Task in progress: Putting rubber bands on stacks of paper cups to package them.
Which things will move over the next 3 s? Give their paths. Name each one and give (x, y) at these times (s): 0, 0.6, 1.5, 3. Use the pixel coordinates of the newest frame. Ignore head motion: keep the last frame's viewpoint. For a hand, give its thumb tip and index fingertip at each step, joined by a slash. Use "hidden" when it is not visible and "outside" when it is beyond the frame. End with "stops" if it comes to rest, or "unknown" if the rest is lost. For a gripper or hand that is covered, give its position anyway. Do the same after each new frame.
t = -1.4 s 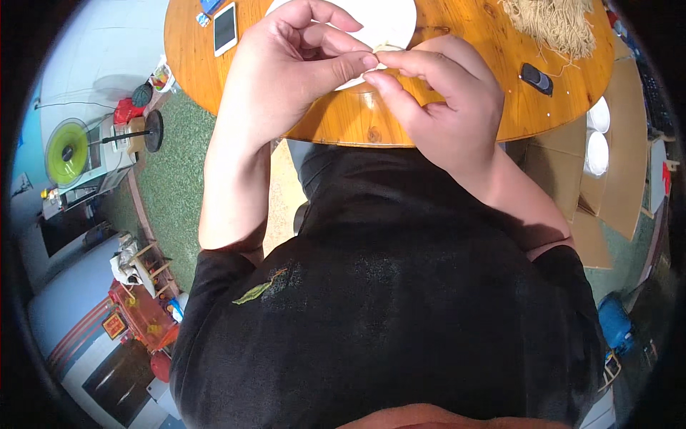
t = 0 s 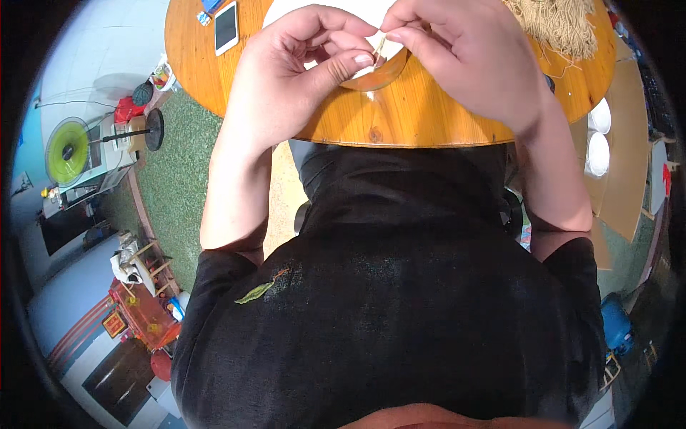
thin tan band: (381, 45) (366, 50) (372, 54) (382, 62)
round white disc: (341, 11) (343, 16) (354, 24) (343, 23)
left hand: (357, 59)/(362, 33) (376, 63)/(371, 23) (360, 85)/(359, 49) (370, 76)/(367, 69)
right hand: (410, 33)/(409, 27) (363, 32)/(371, 20) (380, 68)/(379, 61) (397, 78)/(389, 61)

